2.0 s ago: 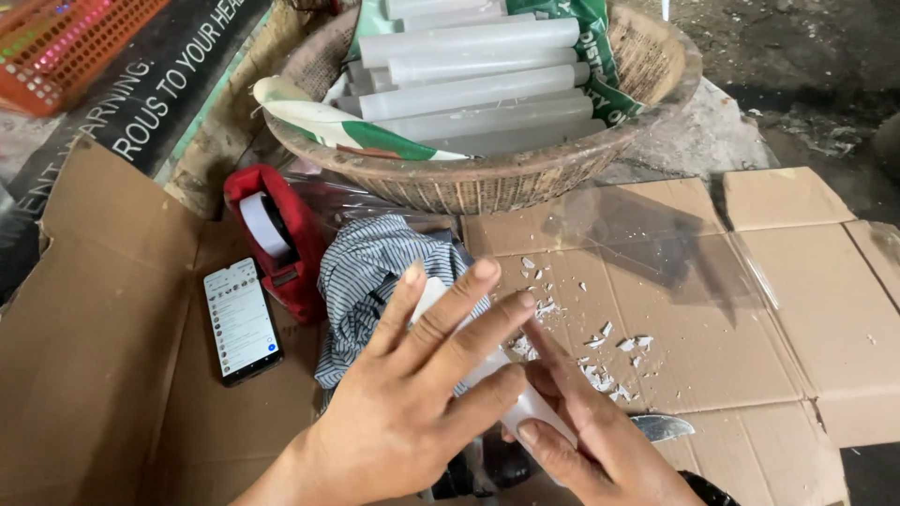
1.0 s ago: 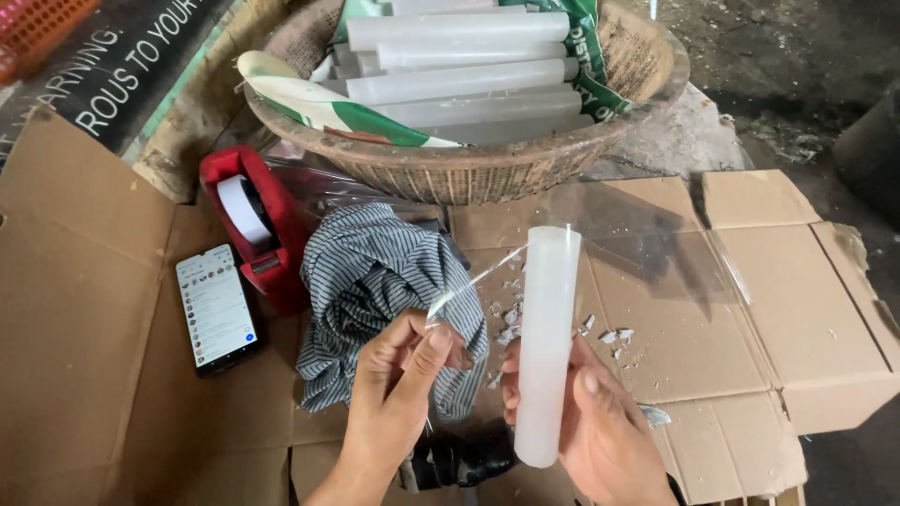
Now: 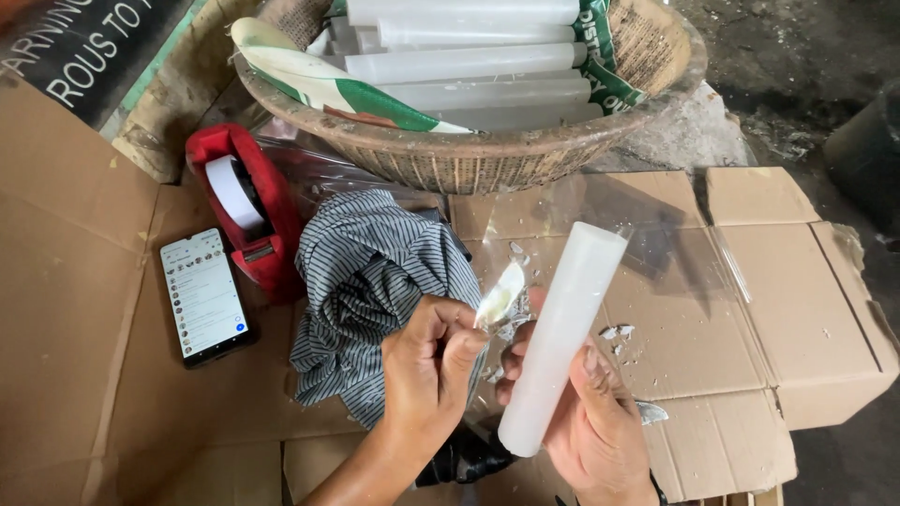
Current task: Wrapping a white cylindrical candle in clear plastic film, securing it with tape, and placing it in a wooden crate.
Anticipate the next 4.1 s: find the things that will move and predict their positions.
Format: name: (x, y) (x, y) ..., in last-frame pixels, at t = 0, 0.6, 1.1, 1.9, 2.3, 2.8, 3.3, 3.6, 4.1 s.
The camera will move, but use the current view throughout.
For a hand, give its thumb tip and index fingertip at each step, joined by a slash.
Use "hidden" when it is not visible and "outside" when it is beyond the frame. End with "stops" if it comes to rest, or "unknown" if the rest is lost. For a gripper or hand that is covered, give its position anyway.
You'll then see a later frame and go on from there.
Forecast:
white cylindrical candle: (561, 340) (540, 342) (541, 355) (541, 359) (542, 357) (566, 267) (601, 140) (523, 335) (463, 346)
clear plastic film sheet: (523, 323) (523, 331) (532, 345) (541, 352) (542, 353) (566, 264) (601, 140) (522, 333) (463, 343)
left hand: (473, 328)/(469, 339) (469, 324)/(473, 347) (492, 326)/(490, 339) (531, 345)/(498, 359) (530, 366)/(513, 377) outside outside (224, 257)/(225, 270) (258, 269)/(270, 275)
right hand: (583, 352)/(533, 300) (562, 351)/(523, 308) (543, 372)/(530, 325) (534, 378)/(521, 326) (531, 379)/(519, 339) (627, 235)/(618, 208) (583, 178)/(540, 162) (517, 360)/(497, 314) (456, 359)/(434, 320)

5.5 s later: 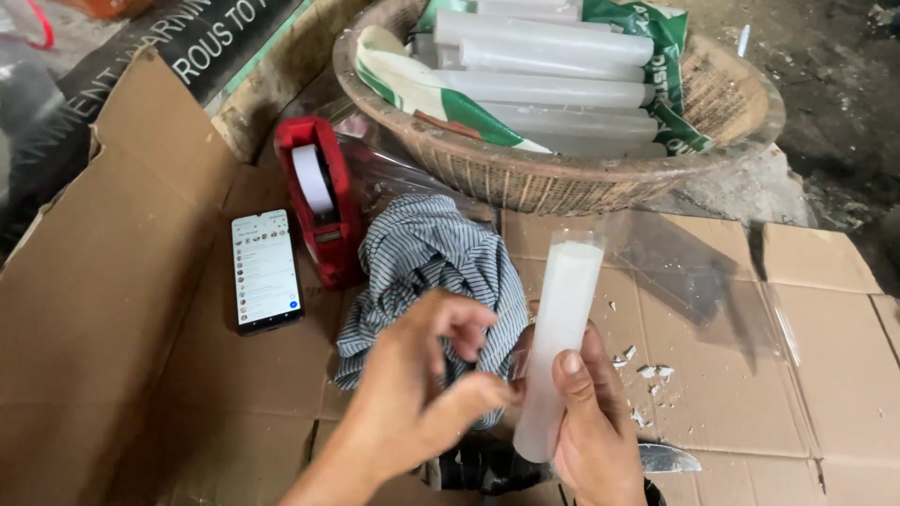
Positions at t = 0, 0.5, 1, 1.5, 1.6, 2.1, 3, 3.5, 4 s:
white cylindrical candle: (557, 349) (542, 372) (567, 381) (535, 373) (531, 372) (507, 394) (525, 427) (530, 411) (568, 384)
clear plastic film sheet: (557, 346) (542, 367) (566, 378) (535, 371) (531, 369) (507, 391) (525, 424) (530, 408) (568, 381)
left hand: (503, 371)/(487, 328) (520, 366)/(498, 368) (342, 240)/(319, 251) (310, 217)/(319, 227) (314, 235)/(323, 240) (280, 279)/(282, 289) (472, 367)/(462, 336) (455, 311)/(475, 294) (305, 205)/(282, 215)
right hand: (570, 357)/(546, 315) (586, 364)/(520, 319) (604, 370)/(528, 331) (547, 363)/(525, 333) (541, 357)/(515, 331) (519, 370)/(472, 368) (540, 421)/(489, 372) (538, 400)/(497, 362) (593, 373)/(557, 324)

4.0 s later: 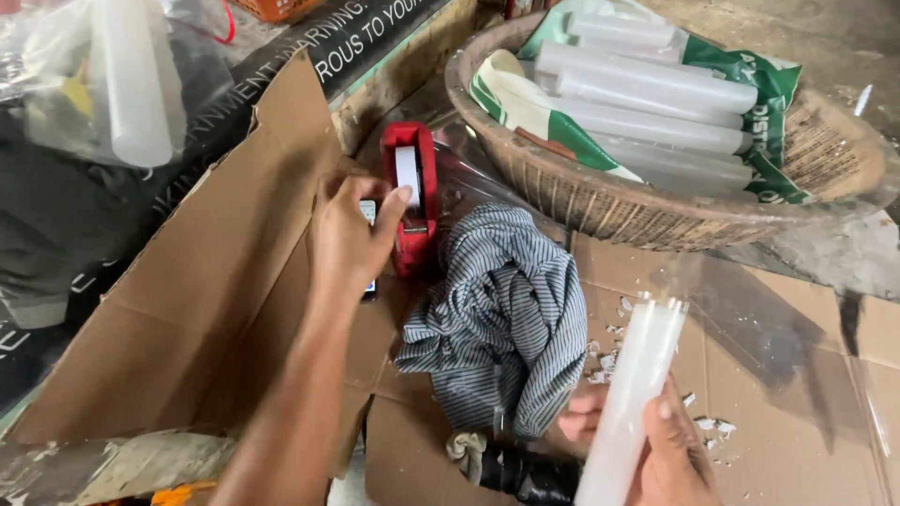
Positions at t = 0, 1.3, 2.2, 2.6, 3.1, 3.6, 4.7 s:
white cylindrical candle: (630, 408) (631, 362) (650, 355) (699, 355) (698, 380) (690, 391) (799, 420)
clear plastic film sheet: (630, 405) (631, 360) (649, 356) (699, 355) (698, 380) (690, 391) (799, 420)
left hand: (412, 200)/(386, 206) (559, 443)/(533, 444) (576, 422)/(542, 402) (582, 409)/(558, 397) (590, 403)/(557, 415) (594, 414)/(608, 435) (589, 443)/(602, 392)
right hand: (660, 399)/(623, 350) (659, 376)/(609, 319) (614, 436)/(640, 341) (633, 431)/(666, 358) (666, 408)/(668, 338) (677, 420)/(659, 368) (753, 368)/(778, 367)

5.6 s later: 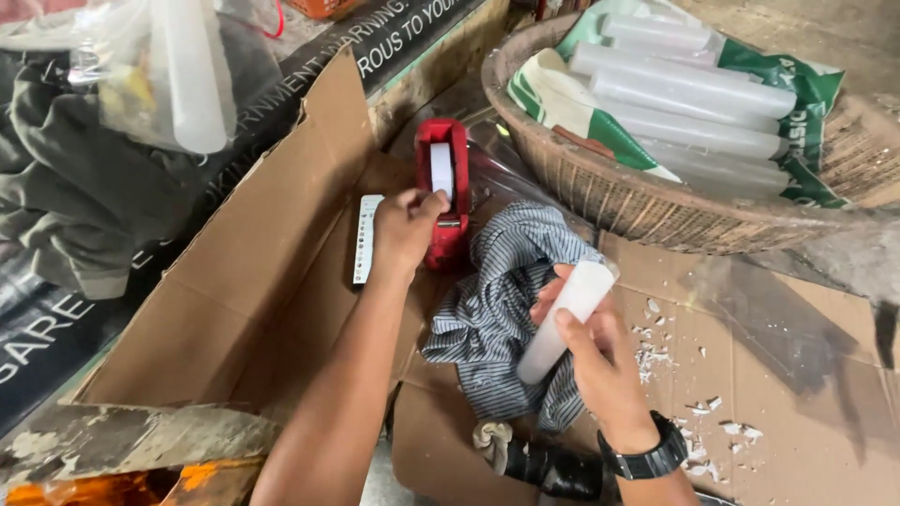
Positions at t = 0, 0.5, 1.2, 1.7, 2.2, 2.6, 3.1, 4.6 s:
white cylindrical candle: (565, 323) (556, 319) (567, 319) (571, 332) (570, 353) (556, 366) (586, 367) (579, 342)
clear plastic film sheet: (565, 323) (556, 319) (567, 319) (571, 332) (570, 353) (557, 366) (586, 367) (579, 342)
left hand: (443, 199)/(448, 210) (423, 253)/(419, 262) (566, 273)/(585, 275) (584, 297)/(585, 288) (577, 322)/(569, 325) (573, 326)/(556, 344) (602, 432)/(607, 360) (442, 240)/(441, 237)
right hand: (563, 310)/(557, 269) (575, 291)/(566, 252) (572, 300)/(568, 252) (586, 321)/(573, 274) (560, 367)/(573, 328) (555, 388)/(592, 360) (586, 382)/(583, 332) (607, 352)/(605, 330)

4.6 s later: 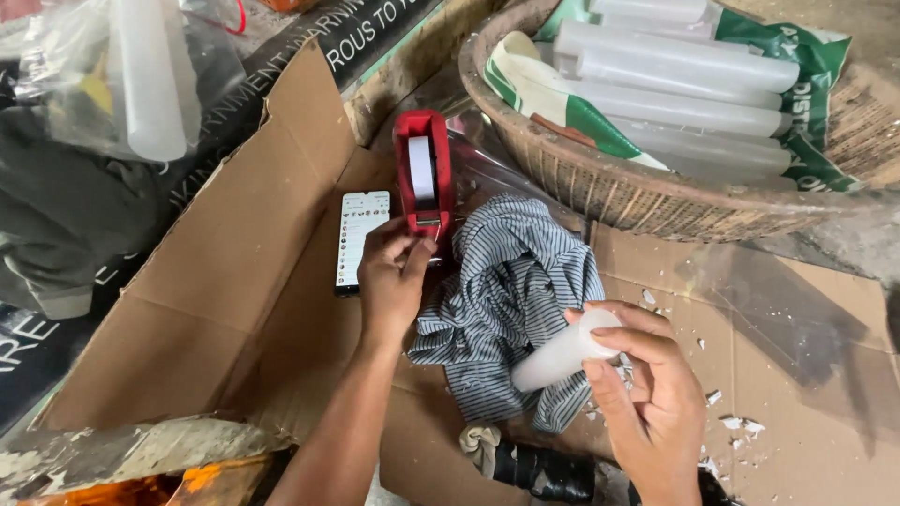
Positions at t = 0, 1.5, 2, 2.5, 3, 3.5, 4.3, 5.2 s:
white cylindrical candle: (567, 351) (580, 363) (545, 372) (575, 369) (635, 406) (639, 441) (641, 437) (557, 331)
clear plastic film sheet: (567, 351) (580, 363) (546, 372) (575, 369) (635, 406) (639, 441) (641, 437) (557, 331)
left hand: (428, 240)/(428, 237) (591, 340)/(585, 341) (569, 317)/(560, 320) (567, 421)/(600, 348) (585, 456)/(581, 390) (568, 426)/(576, 388) (573, 481)/(568, 419) (421, 198)/(407, 217)
right hand: (597, 362)/(594, 337) (571, 382)/(593, 344) (559, 385)/(571, 350) (572, 378)/(572, 330) (739, 471)/(706, 358) (763, 408)/(659, 421) (801, 391)/(745, 414) (576, 317)/(546, 277)

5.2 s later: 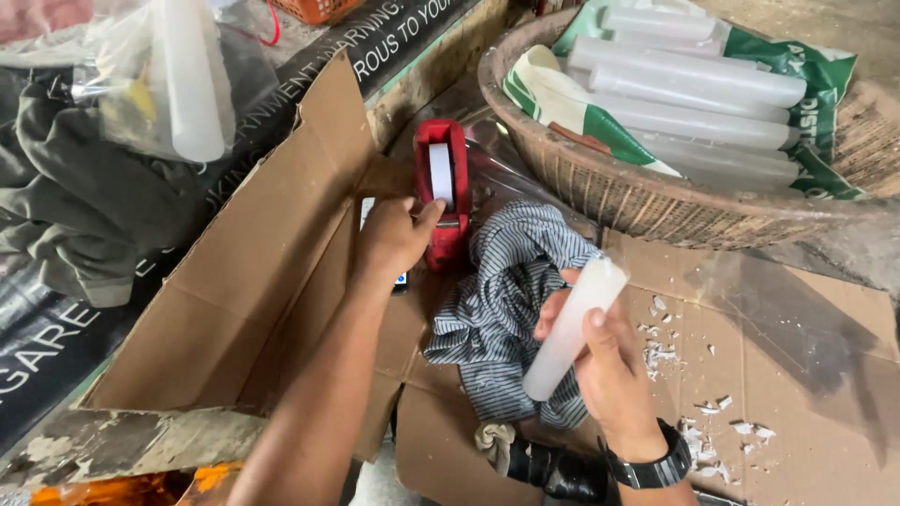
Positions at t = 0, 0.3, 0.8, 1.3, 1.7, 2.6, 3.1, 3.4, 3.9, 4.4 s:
white cylindrical candle: (574, 329) (559, 333) (566, 330) (575, 332) (571, 327) (568, 369) (600, 367) (593, 367) (580, 365) (580, 350)
clear plastic film sheet: (574, 329) (559, 333) (566, 330) (575, 332) (571, 327) (568, 369) (600, 367) (593, 367) (580, 365) (580, 350)
left hand: (441, 204)/(425, 222) (445, 220)/(443, 222) (447, 257)/(447, 263) (573, 299)/(586, 295) (593, 329)/(583, 292) (577, 303)/(570, 331) (593, 410)/(612, 339) (565, 356)/(561, 305) (443, 202)/(433, 210) (447, 250)/(447, 246)
right hand: (592, 315)/(562, 279) (568, 317)/(561, 276) (580, 311)/(571, 263) (597, 338)/(578, 272) (570, 342)/(575, 294) (580, 385)/(591, 349) (586, 390)/(594, 340) (586, 388)/(603, 326) (585, 378)/(614, 332) (603, 362)/(616, 325)

